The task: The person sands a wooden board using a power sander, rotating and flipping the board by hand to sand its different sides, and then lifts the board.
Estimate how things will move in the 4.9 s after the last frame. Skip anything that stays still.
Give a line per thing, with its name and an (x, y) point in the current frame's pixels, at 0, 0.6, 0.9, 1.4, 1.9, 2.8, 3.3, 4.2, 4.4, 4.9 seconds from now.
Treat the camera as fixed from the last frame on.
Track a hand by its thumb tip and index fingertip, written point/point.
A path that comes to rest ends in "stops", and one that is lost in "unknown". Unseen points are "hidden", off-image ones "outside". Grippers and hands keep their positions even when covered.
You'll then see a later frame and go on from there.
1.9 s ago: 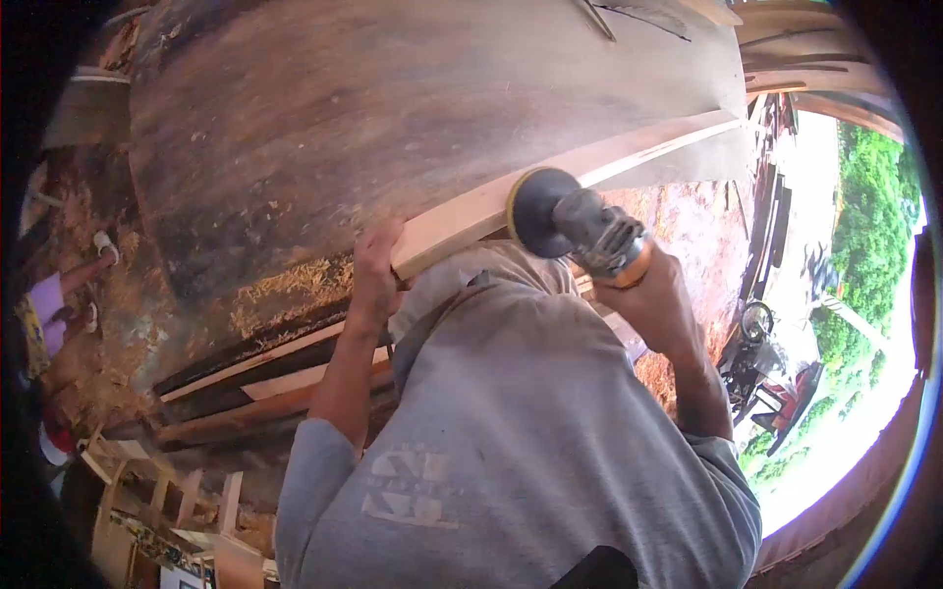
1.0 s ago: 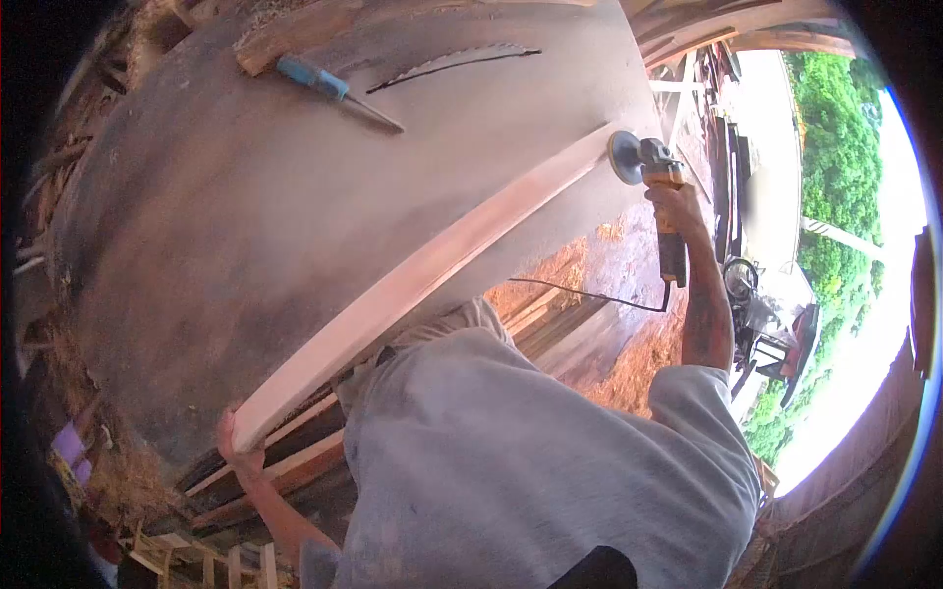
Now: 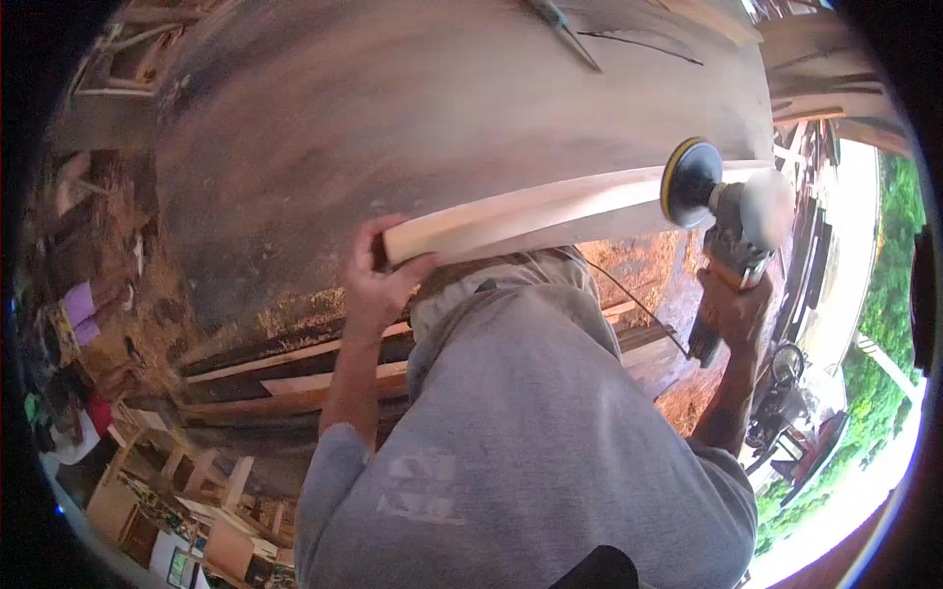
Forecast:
long pale wooden board: (567, 202) (530, 272) (519, 264) (565, 208) (583, 203) (499, 192) (516, 202) (566, 199) stops
orange and black power sander: (734, 243) (529, 355) (539, 330) (696, 227) (775, 198) (779, 199) (602, 230) (753, 221) (754, 216) (660, 225)
left hand: (430, 256)/(404, 227) (419, 327)/(409, 286) (403, 325)/(388, 283) (383, 274)/(370, 250) (371, 263)/(359, 243) (308, 261)/(305, 242) (417, 202)/(410, 197) (408, 192)/(396, 210) stops
right hand: (707, 274)/(719, 262) (512, 406)/(529, 378) (520, 380)/(548, 336) (687, 256)/(697, 233) (765, 207)/(766, 208) (718, 197)/(719, 189) (588, 264)/(599, 251) (738, 225)/(739, 224) (740, 222)/(740, 224) (646, 244)/(660, 238)

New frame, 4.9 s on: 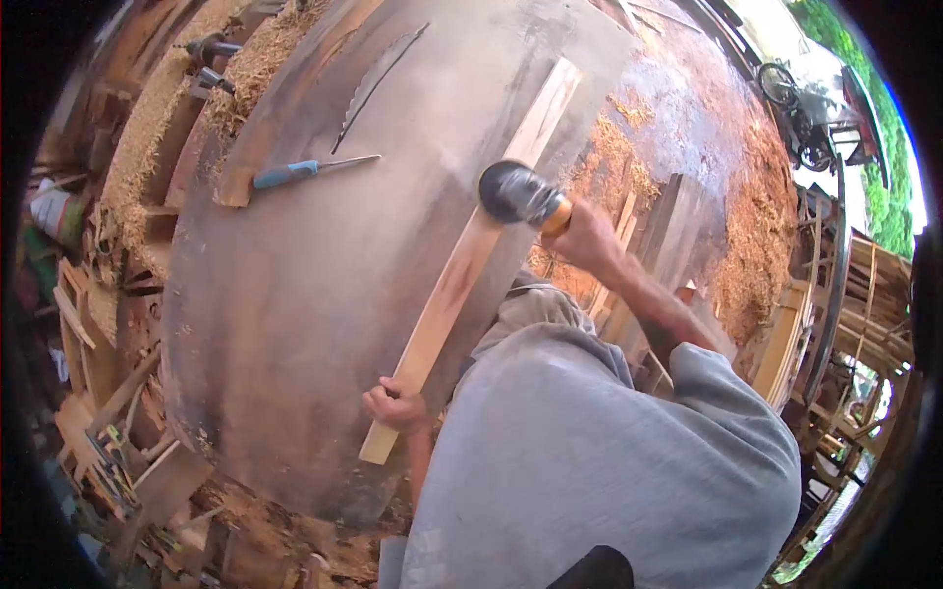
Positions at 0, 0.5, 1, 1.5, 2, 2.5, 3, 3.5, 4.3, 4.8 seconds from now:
long pale wooden board: (469, 261) (472, 252) (473, 242) (462, 263) (449, 291) (438, 313) (457, 276) (467, 253) (304, 32) (319, 525)
orange and black power sander: (541, 206) (576, 171) (623, 82) (555, 148) (441, 341) (496, 259) (555, 169) (657, 81) (671, 185) (594, 225)
left hand: (383, 378)/(390, 395) (384, 378)/(390, 395) (384, 377)/(389, 394) (383, 378)/(388, 392) (357, 441)/(346, 442) (350, 449)/(342, 443) (352, 451)/(347, 445) (391, 437)/(354, 438) (352, 159)/(129, 115) (306, 547)/(295, 534)
right hand: (547, 237)/(554, 211) (582, 199)/(588, 186) (618, 99)/(621, 94) (566, 177)/(570, 154) (463, 356)/(460, 325) (512, 287)/(510, 256) (565, 192)/(564, 171) (649, 101)/(654, 98) (563, 198)/(559, 177) (419, 283)/(408, 263)

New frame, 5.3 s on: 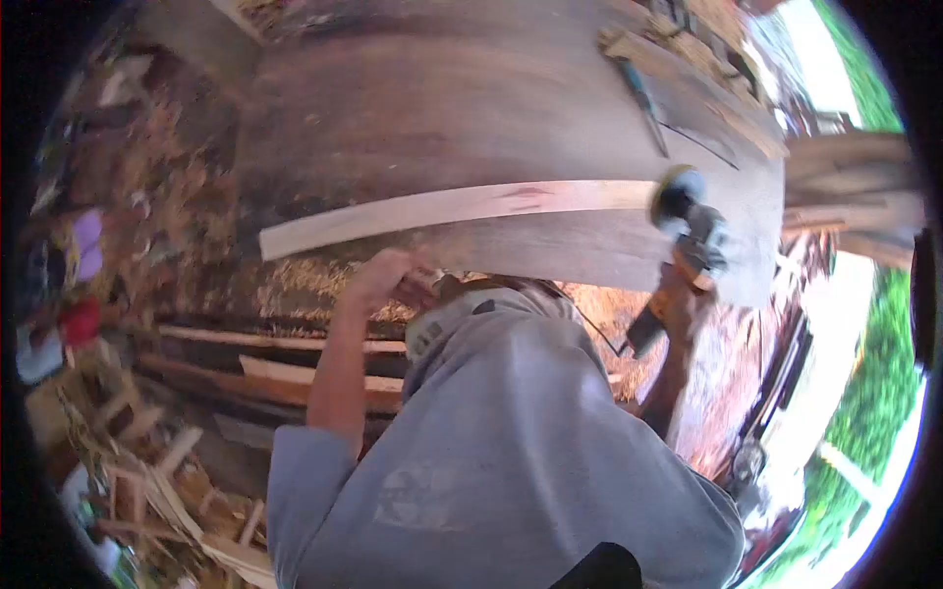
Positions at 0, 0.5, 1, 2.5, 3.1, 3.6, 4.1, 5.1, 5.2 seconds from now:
long pale wooden board: (464, 205) (514, 203) (444, 212) (524, 198) (507, 200) (531, 200) (515, 204) (538, 222) (536, 227)
orange and black power sander: (695, 253) (608, 228) (699, 206) (704, 230) (635, 227) (638, 210) (745, 270) (660, 304) (627, 298)
left hand: (426, 247)/(432, 274) (410, 189)/(404, 184) (423, 204)/(417, 196) (407, 190)/(406, 183) (409, 194)/(410, 185) (409, 193)/(407, 187) (300, 219)/(267, 220) (407, 273)/(397, 241) (425, 275)/(414, 240)
right hand: (672, 266)/(675, 255) (598, 253)/(618, 243) (617, 166)/(619, 158) (690, 239)/(693, 235) (619, 243)/(633, 236) (636, 233)/(646, 223) (733, 280)/(732, 281) (628, 328)/(643, 317) (594, 334)/(612, 319)

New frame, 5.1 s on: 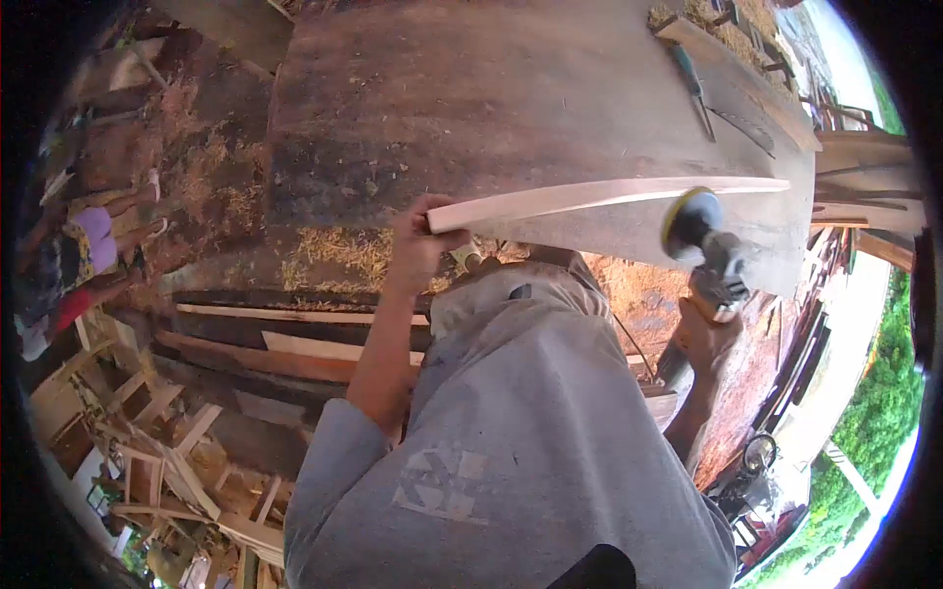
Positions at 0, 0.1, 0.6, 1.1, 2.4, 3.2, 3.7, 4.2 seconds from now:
long pale wooden board: (604, 191) (605, 195) (622, 205) (607, 205) (636, 165) (661, 183) (646, 199) (639, 193)
orange and black power sander: (716, 280) (688, 271) (583, 279) (706, 229) (794, 267) (635, 284) (665, 264) (726, 267)
left hand: (468, 237)/(458, 203) (490, 239)/(479, 202) (491, 260)/(488, 219) (458, 260)/(442, 232) (455, 148)/(451, 149) (534, 172)/(555, 188) (496, 225)/(511, 233) (482, 203)/(471, 184)
right hand: (686, 301)/(699, 292) (656, 305)/(673, 291) (575, 325)/(602, 283) (697, 264)/(706, 253) (786, 272)/(784, 276) (616, 323)/(641, 295) (652, 297)/(669, 271) (708, 285)/(714, 276)

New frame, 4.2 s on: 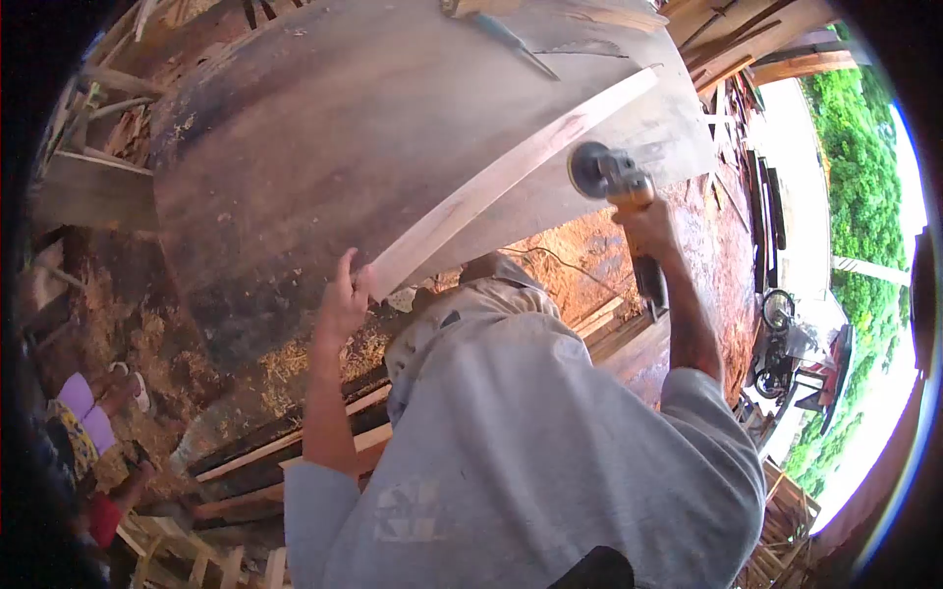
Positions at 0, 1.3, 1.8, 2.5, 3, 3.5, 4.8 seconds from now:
long pale wooden board: (504, 174) (497, 203) (510, 202) (500, 190) (503, 173) (493, 189) (530, 124)
orange and black power sander: (626, 187) (610, 140) (666, 92) (623, 120) (518, 221) (612, 132) (715, 279)
left hand: (371, 269)/(356, 255) (388, 311)/(383, 274) (386, 306)/(383, 273) (381, 314)/(378, 279) (365, 322)/(373, 284) (352, 322)/(362, 290) (485, 171)/(489, 127)
right hand: (619, 214)/(621, 202) (615, 166)/(620, 155) (665, 105)/(671, 107) (635, 139)/(632, 125) (545, 251)/(542, 223) (619, 152)/(622, 137) (701, 281)/(702, 279)

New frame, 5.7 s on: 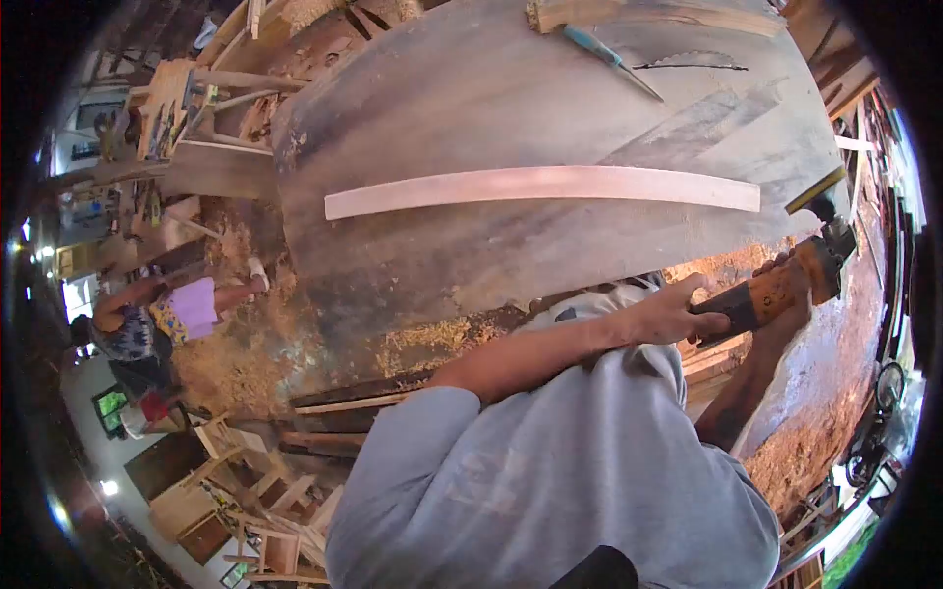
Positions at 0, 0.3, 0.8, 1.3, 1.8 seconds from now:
long pale wooden board: (545, 183) (545, 183) (545, 183) (549, 199) (522, 234)
orange and black power sander: (788, 283) (815, 240) (801, 181) (791, 154) (788, 138)
left hand: (724, 325)/(711, 290) (784, 301)/(756, 242) (806, 254)/(783, 186) (520, 166)/(474, 207) (478, 201)/(474, 205)
right hand: (797, 275)/(788, 253) (828, 235)/(811, 208) (793, 190)/(783, 189) (781, 174)/(781, 173) (773, 150)/(788, 161)

